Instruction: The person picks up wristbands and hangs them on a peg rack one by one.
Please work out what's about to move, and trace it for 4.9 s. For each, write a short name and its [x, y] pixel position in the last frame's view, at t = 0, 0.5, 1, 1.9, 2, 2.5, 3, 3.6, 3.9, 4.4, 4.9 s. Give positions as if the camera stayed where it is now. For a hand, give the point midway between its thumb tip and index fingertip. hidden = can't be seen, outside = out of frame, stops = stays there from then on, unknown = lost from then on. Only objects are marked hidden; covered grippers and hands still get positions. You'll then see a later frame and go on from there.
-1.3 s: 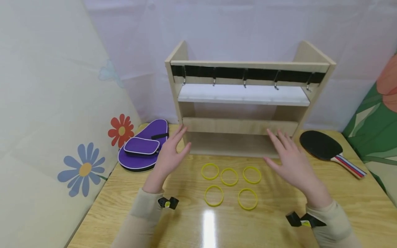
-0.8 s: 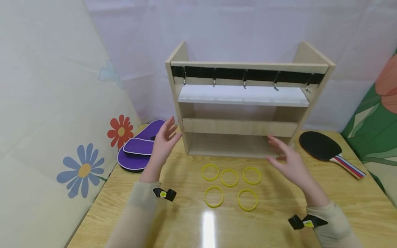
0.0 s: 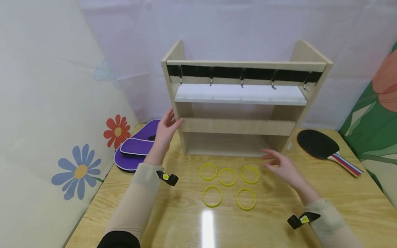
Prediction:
yellow wristband: [250, 174] [250, 174] [250, 174] [250, 175] [250, 175] [254, 170] [250, 165] [240, 150] [233, 140] [219, 122] [207, 107]
right hand: [249, 157] [246, 163] [245, 166] [243, 170] [244, 170] [247, 166] [245, 160] [236, 146] [231, 137] [218, 120] [207, 107]

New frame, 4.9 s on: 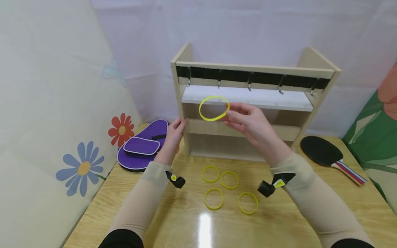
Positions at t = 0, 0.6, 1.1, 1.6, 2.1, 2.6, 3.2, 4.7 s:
yellow wristband: [214, 109] [199, 94] [193, 94] [193, 95] [187, 96] stops
right hand: [213, 109] [196, 100] [190, 100] [189, 103] [187, 104] [197, 113] [214, 131] [224, 169]

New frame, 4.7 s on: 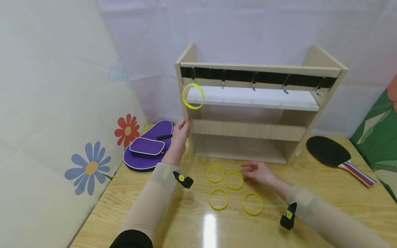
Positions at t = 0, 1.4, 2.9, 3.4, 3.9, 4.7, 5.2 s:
yellow wristband: [234, 180] [236, 180] [241, 156] [239, 141] [232, 125] [226, 99] [226, 99]
right hand: [229, 169] [228, 173] [236, 153] [235, 139] [229, 124] [222, 106] [222, 105]

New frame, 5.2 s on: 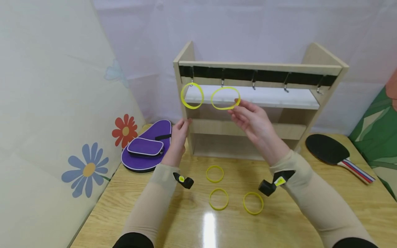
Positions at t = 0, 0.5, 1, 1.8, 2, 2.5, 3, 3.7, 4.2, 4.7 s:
right hand: [221, 104] [219, 100] [218, 104] [217, 106] [215, 106] [218, 115] [217, 140] [213, 160] [211, 166] [210, 169]

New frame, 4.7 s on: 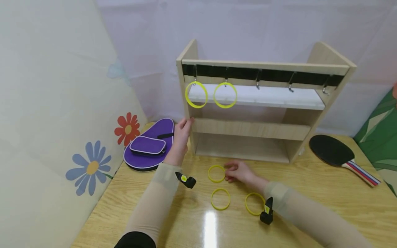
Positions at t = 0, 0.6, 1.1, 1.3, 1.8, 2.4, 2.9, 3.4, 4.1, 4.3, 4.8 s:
yellow wristband: [216, 174] [216, 174] [217, 176] [218, 175] [223, 163] [231, 155] [237, 148] [242, 138] [251, 120] [255, 113] [262, 98]
right hand: [212, 169] [210, 170] [211, 169] [212, 168] [217, 159] [226, 152] [233, 145] [238, 136] [247, 119] [250, 114] [255, 102]

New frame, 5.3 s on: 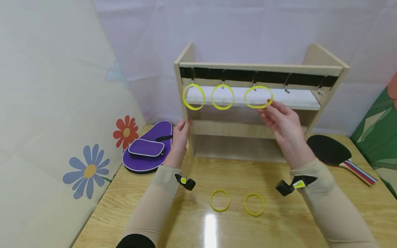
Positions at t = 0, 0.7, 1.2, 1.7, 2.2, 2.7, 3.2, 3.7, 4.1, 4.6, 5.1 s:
yellow wristband: [259, 97] [250, 99] stops
right hand: [252, 104] [245, 109] [243, 109] [245, 119] [248, 137] [249, 158] [247, 177] [247, 185] [245, 189] [244, 193] [245, 193]

